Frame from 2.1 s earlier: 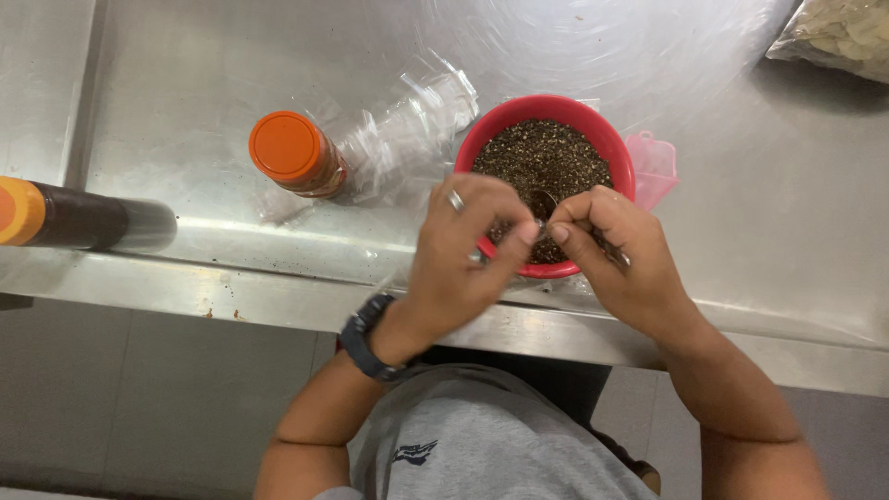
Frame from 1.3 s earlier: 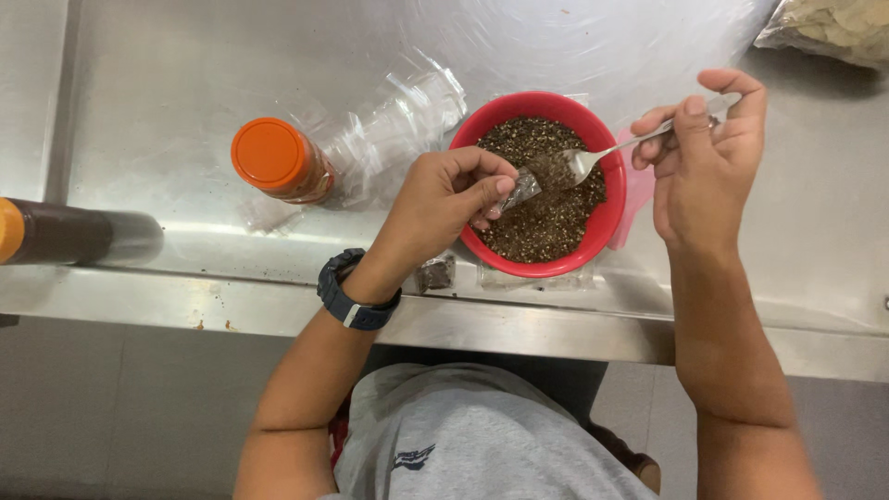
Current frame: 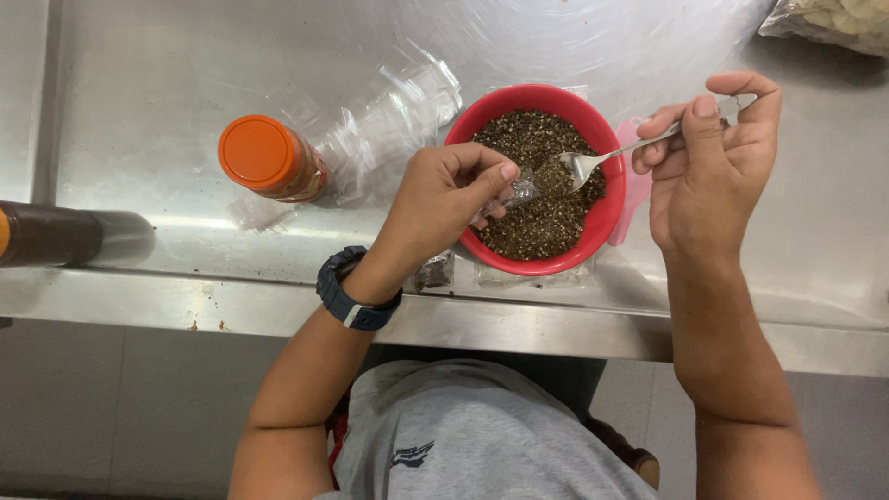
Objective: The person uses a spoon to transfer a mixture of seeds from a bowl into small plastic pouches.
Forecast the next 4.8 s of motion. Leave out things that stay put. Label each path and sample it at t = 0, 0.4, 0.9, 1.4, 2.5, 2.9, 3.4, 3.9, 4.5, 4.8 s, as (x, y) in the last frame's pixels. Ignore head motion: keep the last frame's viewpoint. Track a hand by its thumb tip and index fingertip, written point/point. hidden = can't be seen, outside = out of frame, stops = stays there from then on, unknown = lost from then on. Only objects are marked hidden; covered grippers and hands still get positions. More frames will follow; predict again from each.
metal spoon: (628, 147) (623, 148) (622, 141) (663, 123) (565, 139) (599, 144) (645, 151) (674, 129) (682, 133) (675, 137)
long clear plastic pouch: (517, 192) (522, 191) (514, 188) (524, 168) (530, 150) (539, 155) (527, 161) (541, 187) (549, 190) (541, 194)
left hand: (512, 169)/(516, 178) (517, 176)/(521, 176) (536, 192)/(537, 157) (557, 181)/(558, 142) (544, 164)/(541, 111) (533, 195)/(536, 129) (540, 151)/(552, 148) (548, 155)/(555, 166) (563, 159)/(565, 177) (554, 163)/(553, 165)
right hand: (706, 102)/(715, 96) (698, 101)/(708, 101) (688, 92)/(697, 88) (726, 84)/(747, 79) (553, 157)/(558, 149) (598, 126)/(600, 125) (703, 89)/(676, 96) (800, 72)/(755, 80) (824, 74)/(766, 100) (802, 79)/(747, 92)

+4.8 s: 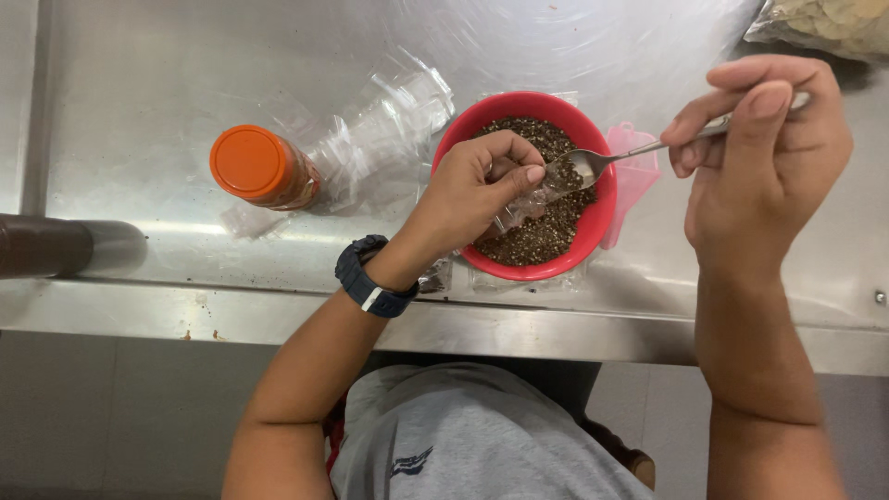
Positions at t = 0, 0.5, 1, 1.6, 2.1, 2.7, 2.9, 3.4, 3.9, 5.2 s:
metal spoon: (656, 146) (624, 186) (575, 185) (551, 208) (584, 236) (718, 175) (766, 265) (675, 292) hidden (694, 295)
long clear plastic pouch: (528, 203) (512, 208) (509, 190) (504, 219) (589, 184) (632, 166) (622, 224) (553, 294) (529, 284) (538, 296)
left hand: (539, 172)/(539, 174) (535, 168)/(539, 169) (520, 153)/(526, 149) (537, 182)/(535, 176) (571, 216)/(586, 199) (505, 233)/(516, 223) (478, 271)/(480, 267) (454, 277)/(459, 270) (318, 376)/(316, 328) (453, 330)/(461, 313)
right hand: (776, 89)/(725, 101) (771, 201)/(730, 146) (552, 177)/(574, 154) (555, 180)/(572, 156) (611, 148)/(640, 145) (686, 215)/(701, 214) (715, 233)/(725, 234) (660, 264)/(673, 268) (725, 216)/(709, 196) (605, 291)/(609, 282)

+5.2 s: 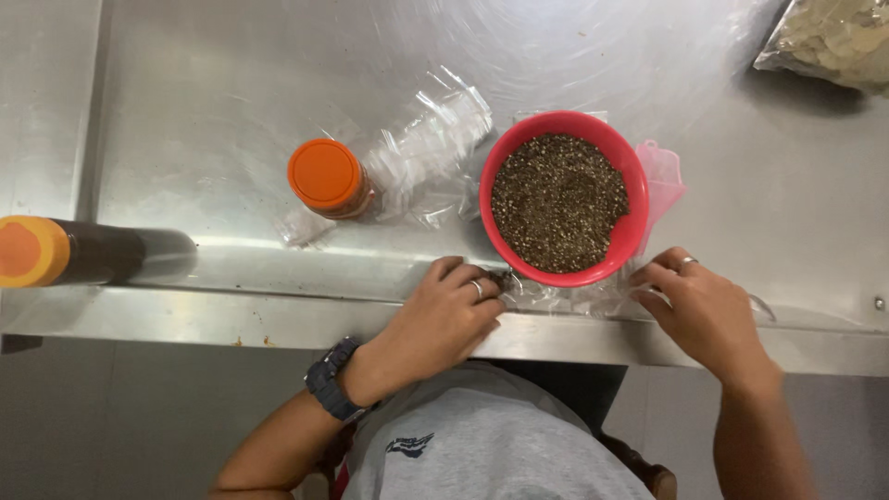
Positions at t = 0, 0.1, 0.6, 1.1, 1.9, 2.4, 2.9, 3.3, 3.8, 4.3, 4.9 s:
metal spoon: (736, 292) hidden hidden hidden hidden hidden (615, 159) stops
long clear plastic pouch: hidden hidden hidden hidden hidden hidden hidden hidden (409, 143) (504, 238) (511, 242)
long clear plastic pouch: hidden hidden hidden hidden (416, 136) (459, 114) (494, 150) stops
left hand: (494, 328)/(502, 310) (485, 322)/(498, 307) (417, 166)/(412, 146) (363, 165)/(276, 96) (364, 170)/(290, 95) (360, 164)/(285, 92) (390, 131)/(392, 78) (366, 97)/(370, 105) (356, 132)/(342, 59) (478, 282)/(560, 212) (538, 170)/(537, 165)
right hand: (638, 294)/(641, 285) (666, 296)/(676, 261) (522, 173)/(515, 163) (438, 156)/(432, 141) (437, 103)/(438, 90) (508, 81)/(518, 81) (664, 137)/(600, 146) (595, 75)/(640, 47) (432, 137)/(428, 114) (497, 204)/(475, 188) (490, 235)/(470, 249)

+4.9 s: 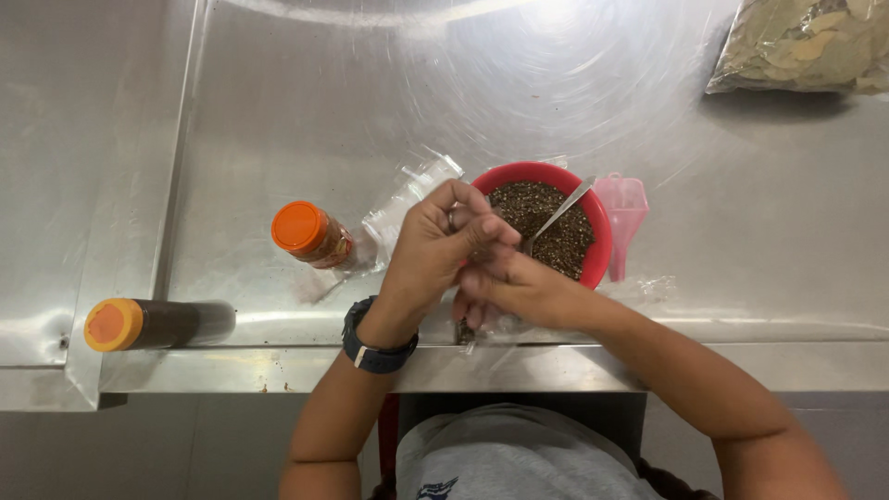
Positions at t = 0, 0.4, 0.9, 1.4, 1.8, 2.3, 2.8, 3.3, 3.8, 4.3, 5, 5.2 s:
metal spoon: (558, 212) (558, 212) (558, 212) (558, 220) (565, 219) (591, 205) (594, 207) (601, 202) (561, 222) (605, 224) (567, 234) (561, 231)
long clear plastic pouch: (481, 285) (463, 308) (511, 247) (494, 237) (494, 250) (502, 263) (505, 264) (509, 262) (509, 266) (501, 261) (518, 249) (513, 248)
left hand: (488, 221)/(486, 216) (518, 250)/(511, 244) (499, 259)/(496, 254) (499, 243)/(491, 233) (503, 244)/(505, 234) (513, 247)/(518, 234) (510, 240)/(519, 236) (513, 236)/(522, 231) (515, 239)/(523, 225) (504, 236)/(520, 215) (522, 255)/(535, 225) (521, 273)/(533, 218)
right hand: (463, 281)/(453, 295) (528, 265)/(522, 238) (537, 252)/(533, 239) (591, 214)/(579, 188) (600, 203)/(599, 187) (611, 199)/(600, 192) (625, 174)/(631, 160) (658, 164)/(672, 158) (609, 220)/(611, 203) (597, 225)/(601, 218) (541, 239)/(554, 236) (547, 246)/(559, 239)

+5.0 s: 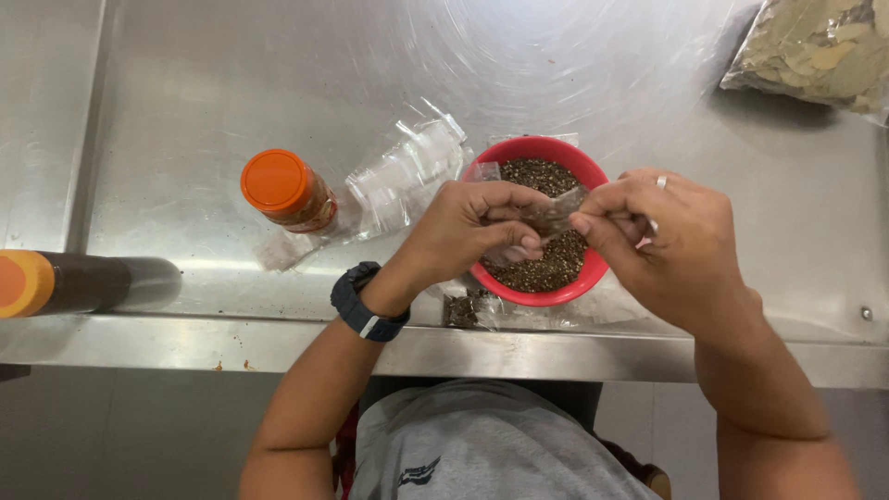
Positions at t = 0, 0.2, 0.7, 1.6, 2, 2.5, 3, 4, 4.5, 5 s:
metal spoon: (618, 222) (603, 219) (606, 191) (630, 202) (640, 195) (645, 180) (636, 191) (652, 181) (667, 214) (590, 194)
long clear plastic pouch: (535, 225) (532, 224) (524, 238) (521, 236) (522, 236) (521, 241) (518, 240) (519, 240) (518, 237) (509, 218)
left hand: (534, 232)/(551, 198) (537, 254)/(556, 193) (527, 215)/(539, 214) (524, 211)/(534, 211) (525, 211)/(535, 210) (529, 215)/(539, 211) (530, 211)/(541, 205) (531, 213)/(540, 210) (527, 212)/(537, 208) (508, 188)/(527, 176)
right hand: (569, 220)/(588, 218) (572, 227)/(589, 222) (645, 164)/(650, 155) (723, 147)/(685, 153) (728, 138)/(700, 139) (791, 107)/(737, 119) (731, 145)/(696, 156) (760, 125)/(728, 131) (807, 147)/(759, 144) (537, 201)/(567, 154)

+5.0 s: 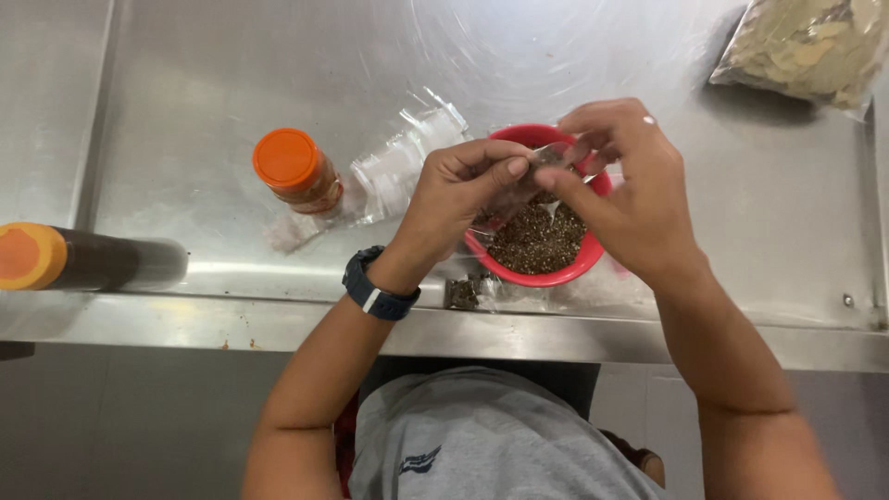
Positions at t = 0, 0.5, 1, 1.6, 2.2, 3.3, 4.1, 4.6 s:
long clear plastic pouch: (517, 192) (511, 213) (517, 241) (597, 291) (550, 295) (537, 293) stops
long clear plastic pouch: (477, 165) (477, 165) (477, 165) (477, 165) (477, 165) (508, 219) (514, 218) (516, 219)
left hand: (514, 165)/(532, 154) (484, 203)/(519, 145) (526, 263)/(547, 247) (459, 334)/(478, 317) (463, 312)/(466, 312) (497, 222)/(497, 219) (504, 226)/(507, 223) (516, 224)/(517, 202)
right hand: (543, 174)/(571, 128) (546, 179)/(557, 179) (543, 230)/(557, 217) (770, 258)/(780, 255) (657, 254)/(671, 241) (528, 206)/(525, 202) (530, 211)/(535, 210) (522, 219)/(522, 222)

